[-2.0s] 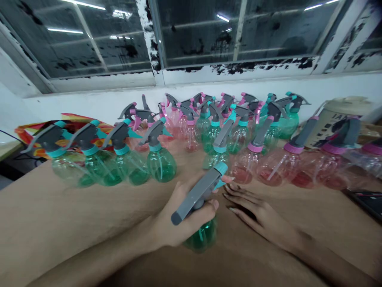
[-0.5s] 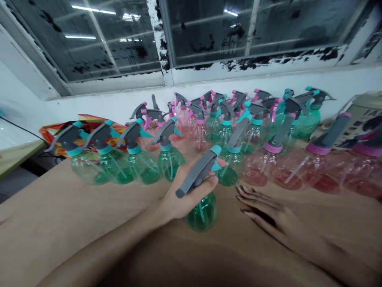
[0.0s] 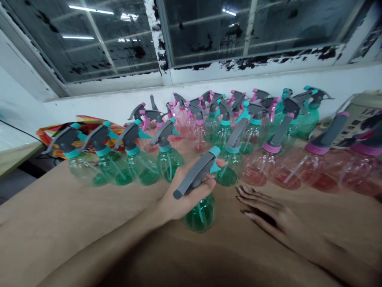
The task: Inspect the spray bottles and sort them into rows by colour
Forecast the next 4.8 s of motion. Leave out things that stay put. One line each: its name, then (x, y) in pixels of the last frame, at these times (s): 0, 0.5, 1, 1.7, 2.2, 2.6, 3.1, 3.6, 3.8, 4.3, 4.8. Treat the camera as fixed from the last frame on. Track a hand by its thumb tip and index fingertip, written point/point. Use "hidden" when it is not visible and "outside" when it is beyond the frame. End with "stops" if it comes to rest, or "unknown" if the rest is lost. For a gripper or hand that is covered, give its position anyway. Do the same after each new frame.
green spray bottle with grey trigger: (199, 200) (198, 200) (197, 201) (200, 201) (200, 200) (201, 199) (202, 199) (201, 199) (201, 199) (201, 199) (203, 186)
left hand: (216, 181)/(226, 163) (215, 181)/(224, 172) (215, 179)/(220, 175) (215, 180)/(220, 171) unknown

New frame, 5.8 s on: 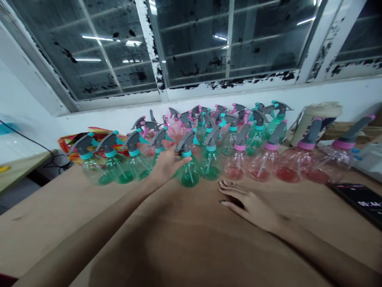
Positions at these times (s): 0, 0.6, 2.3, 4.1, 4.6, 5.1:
green spray bottle with grey trigger: (210, 157) (210, 157) (210, 157) (196, 198) stops
left hand: (191, 158)/(186, 149) (185, 157)/(174, 140) (192, 226)/(190, 185) (201, 182)/(209, 175) (205, 180)/(213, 166) (206, 180)/(209, 170)
right hand: (226, 204)/(219, 191) (226, 204)/(219, 190) (236, 189)/(241, 173) (233, 193)/(236, 181) (233, 203)/(230, 192) (233, 201)/(230, 189)

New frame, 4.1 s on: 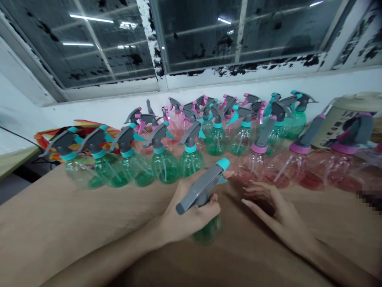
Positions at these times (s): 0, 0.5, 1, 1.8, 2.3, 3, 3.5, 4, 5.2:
left hand: (214, 197)/(224, 187) (219, 194)/(230, 176) (221, 195)/(224, 180) unknown
right hand: (249, 204)/(251, 187) (249, 216)/(245, 202) (248, 213)/(245, 199) (249, 208)/(247, 193) (248, 209)/(246, 194) stops

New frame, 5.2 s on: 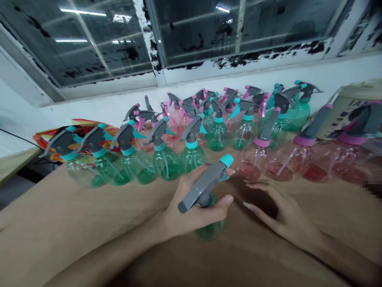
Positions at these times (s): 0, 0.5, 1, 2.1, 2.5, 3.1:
green spray bottle with grey trigger: (207, 210) (207, 211) (207, 214) (225, 173) (226, 157) (225, 152)
left hand: (227, 198)/(233, 175) (228, 198)/(227, 187) (224, 196)/(221, 176) (230, 166)/(219, 157) (232, 150)/(223, 141) (214, 184)/(210, 163)
right hand: (251, 205)/(249, 189) (250, 206)/(248, 190) (251, 205)/(248, 189) (256, 198)/(252, 185) (258, 193)/(256, 183) (260, 155)/(272, 139)

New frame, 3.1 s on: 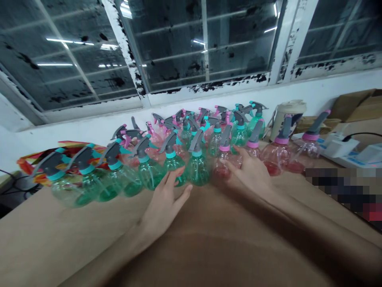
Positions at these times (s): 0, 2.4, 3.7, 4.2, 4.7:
pink spray bottle with grey trigger: (224, 157) hidden hidden (188, 208) (188, 208)
right hand: (225, 160)/(234, 147) (226, 203)/(224, 193) stops

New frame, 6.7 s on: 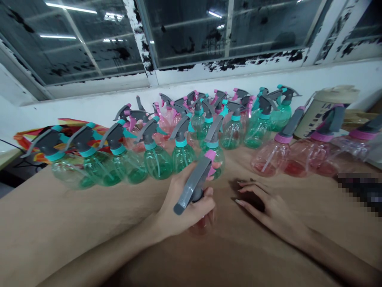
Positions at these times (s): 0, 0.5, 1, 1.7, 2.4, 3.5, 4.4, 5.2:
pink spray bottle with grey trigger: (199, 206) (197, 209) (199, 206) (197, 210) (199, 216) (248, 155) (249, 149) (249, 149)
pink spray bottle with grey trigger: (274, 150) (274, 150) (274, 150) (274, 150) (274, 150) (274, 150) (271, 148) (234, 207)
left hand: (209, 192)/(213, 179) (211, 190)/(217, 177) (210, 191)/(213, 176) (217, 189)/(214, 182) (229, 199)/(221, 169) (207, 220)/(210, 201) (203, 218)/(210, 199) (237, 225)/(223, 170)
right hand: (242, 202)/(239, 194) (241, 201)/(239, 194) (241, 201)/(239, 194) (241, 202)/(238, 193) (214, 241)/(216, 200) (237, 161)/(251, 150) (271, 143)/(281, 137) (226, 221)/(241, 203)

